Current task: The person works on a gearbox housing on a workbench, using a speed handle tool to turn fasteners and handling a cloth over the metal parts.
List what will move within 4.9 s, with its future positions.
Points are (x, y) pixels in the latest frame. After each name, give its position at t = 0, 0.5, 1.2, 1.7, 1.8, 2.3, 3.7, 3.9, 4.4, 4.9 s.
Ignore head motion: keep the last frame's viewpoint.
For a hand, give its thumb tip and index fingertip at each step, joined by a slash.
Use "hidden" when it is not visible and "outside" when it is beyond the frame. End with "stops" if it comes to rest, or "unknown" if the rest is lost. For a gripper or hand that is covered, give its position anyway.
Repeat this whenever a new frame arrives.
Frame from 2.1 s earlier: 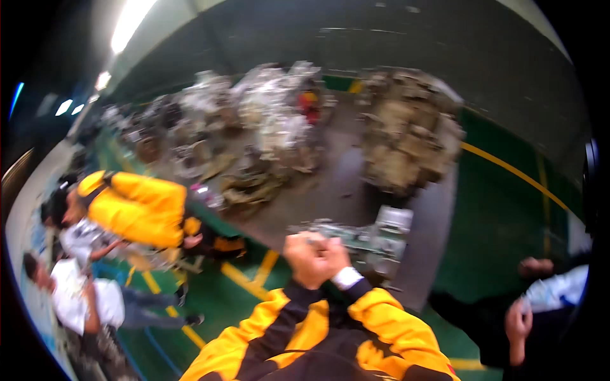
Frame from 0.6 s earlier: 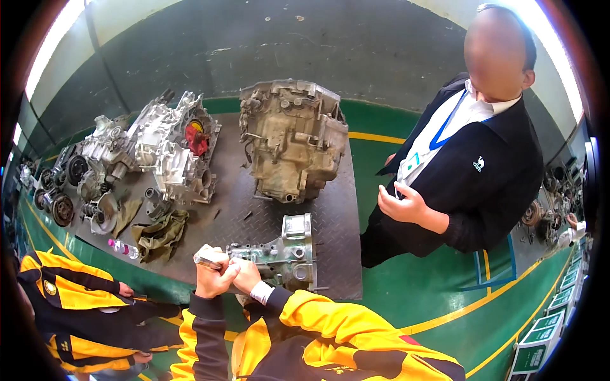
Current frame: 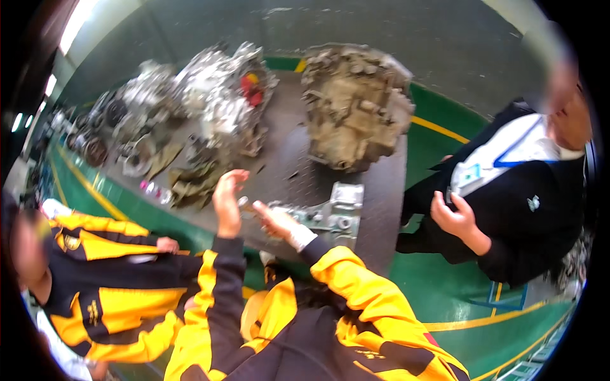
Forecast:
steel speed handle: (259, 212) (253, 226) (275, 244) (259, 255) (262, 257) (258, 258) (241, 241) (241, 233) (263, 214) (300, 152)
small dark bolt: (260, 170) (260, 170) (260, 170) (260, 172) (270, 172) (276, 195) hidden hidden hidden hidden
left hand: (228, 186)/(245, 181) (278, 215)/(276, 208) (255, 190)/(253, 187) (264, 181)/(263, 175) (276, 185)/(277, 179) (287, 208)/(289, 203) (288, 210)/(292, 208) (292, 214)/(293, 208) (285, 214)/(285, 209) (288, 212)/(292, 208)
right hand: (255, 205)/(265, 225) (257, 209)/(262, 230) (268, 221)/(270, 227) (260, 229)/(266, 232) (262, 231)/(268, 233) (258, 231)/(264, 234) (250, 228)/(255, 231) (249, 226)/(254, 231) (253, 209)/(251, 209) (272, 161)/(279, 177)

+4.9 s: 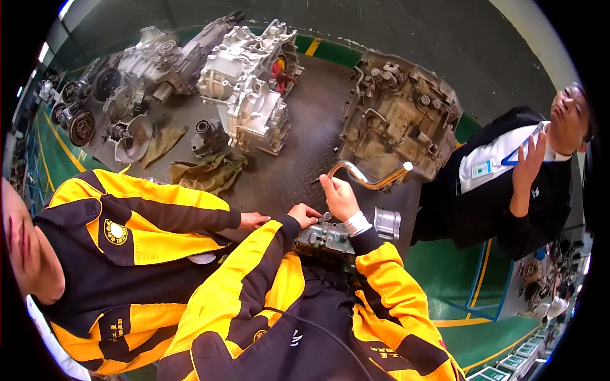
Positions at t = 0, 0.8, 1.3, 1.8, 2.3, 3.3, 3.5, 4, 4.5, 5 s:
steel speed handle: (355, 171) (286, 197) (283, 186) (319, 197) (304, 217) (321, 220) (312, 222) (347, 190) (336, 198) (326, 207)
left hand: (317, 220)/(320, 215) (311, 215)/(311, 205) (259, 165)/(282, 161) (324, 213)/(316, 230) (308, 161)/(305, 186) (317, 173)/(308, 195) (325, 165)/(319, 189) (331, 174)/(323, 196) (356, 179)/(341, 198) (342, 190)/(336, 203)
right hand: (323, 177)/(325, 193) (281, 206)/(288, 205) (291, 188)/(293, 194) (301, 189)/(309, 187) (275, 226)/(277, 229) (308, 234)/(310, 239) (283, 220)/(281, 219) (335, 178)/(336, 187) (296, 232)/(289, 229) (304, 174)/(316, 185)

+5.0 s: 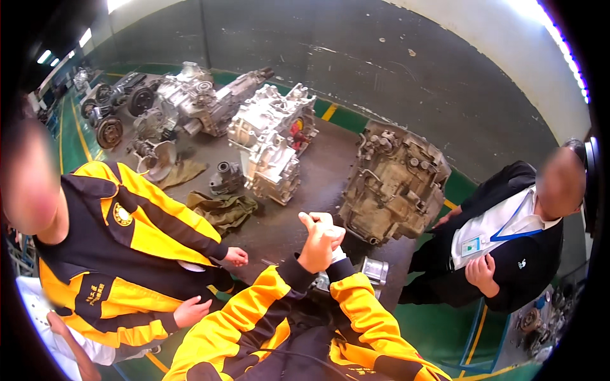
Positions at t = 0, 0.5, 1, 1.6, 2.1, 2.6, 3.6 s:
steel speed handle: (320, 246) (310, 252) (304, 227) (319, 251) (301, 250) (324, 221) (324, 234)
left hand: (335, 230)/(329, 241) (303, 205)/(298, 225) (306, 213)/(303, 235) (307, 202)/(304, 222) (311, 194)/(309, 215) (312, 200)/(308, 220) (330, 230)/(320, 246)
right hand: (306, 217)/(314, 228) (298, 270)/(303, 274) (304, 216)/(307, 224) (307, 262)/(315, 270) (261, 224)/(266, 215) (317, 208)/(320, 218) (305, 215)/(306, 227)

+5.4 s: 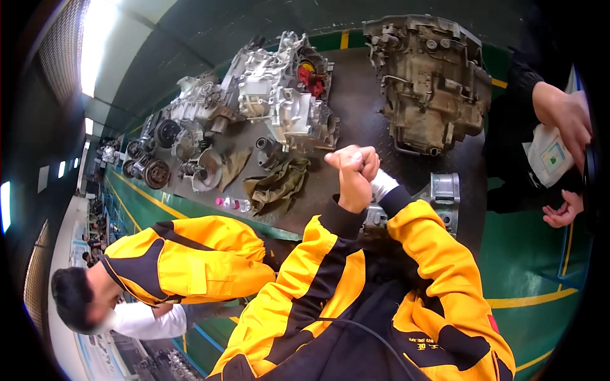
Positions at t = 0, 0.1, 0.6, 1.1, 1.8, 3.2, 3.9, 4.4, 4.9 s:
steel speed handle: (356, 159) (372, 156) (369, 178) (383, 163) (354, 167) (374, 170) (379, 174) (376, 191) (373, 174)
left hand: (358, 149)/(362, 170) (345, 152)/(353, 173) (360, 134)/(362, 159) (347, 144)/(352, 167) (360, 157)/(359, 176) (334, 146)/(345, 166) (389, 165)/(387, 185) (344, 145)/(350, 168) (380, 168)/(378, 183)
right hand: (333, 162)/(340, 166) (357, 147)/(365, 155) (343, 210)/(348, 212) (378, 152)/(388, 166) (331, 166)/(339, 165) (375, 170)/(376, 165) (346, 162)/(344, 145) (368, 207)/(375, 204) (337, 171)/(341, 175)

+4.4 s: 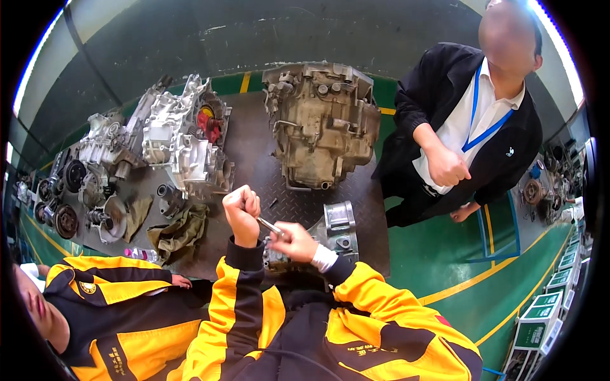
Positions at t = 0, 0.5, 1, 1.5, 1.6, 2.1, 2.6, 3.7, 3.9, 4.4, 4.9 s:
steel speed handle: (273, 229) (267, 214) (270, 230) (264, 224) (257, 226) (265, 222) (267, 212) (261, 229) (256, 235) (300, 265) (330, 281)
small dark bolt: (274, 203) (274, 203) (274, 203) (274, 203) (274, 203) (274, 203) (274, 203) (277, 197) (278, 209) (287, 226) (293, 232)
left hand: (238, 190)/(246, 210) (272, 207)/(273, 221) (230, 187)/(240, 207) (232, 188)/(241, 206) (229, 192)/(241, 209) (242, 198)/(257, 175) (279, 229)/(283, 231) (282, 207)/(281, 201) (286, 214)/(286, 209) (294, 227)/(292, 222) (295, 235)/(294, 229)
right hand: (268, 245)/(274, 240) (234, 215)/(239, 218) (267, 245)/(277, 248) (264, 233)/(273, 244) (259, 231)/(262, 240) (255, 214)/(252, 227) (260, 201)/(267, 218) (258, 241)/(276, 254) (265, 233)/(281, 252) (374, 268)/(339, 270) (392, 294)/(360, 290)

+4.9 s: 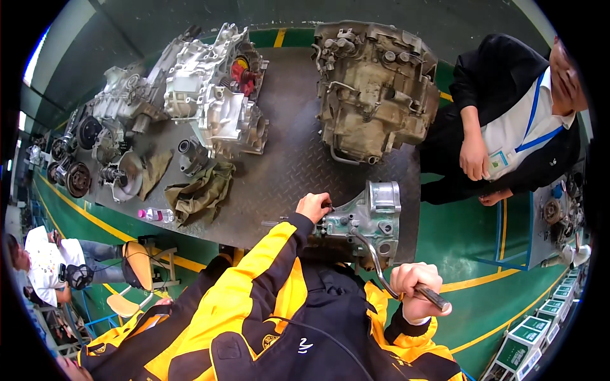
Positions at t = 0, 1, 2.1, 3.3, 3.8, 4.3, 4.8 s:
steel speed handle: (385, 281) (379, 243) (437, 286) (451, 306) (446, 304) (446, 323) (426, 322)
left hand: (329, 208)/(328, 201) (337, 205)/(334, 201) (324, 213)/(320, 210) (371, 271)/(369, 268) stops
right hand: (452, 308)/(410, 292) (448, 233)/(403, 229) (503, 313)/(462, 294) (506, 297)/(465, 293) (504, 294)/(461, 291) (505, 315)/(463, 313) (470, 309)/(435, 304)

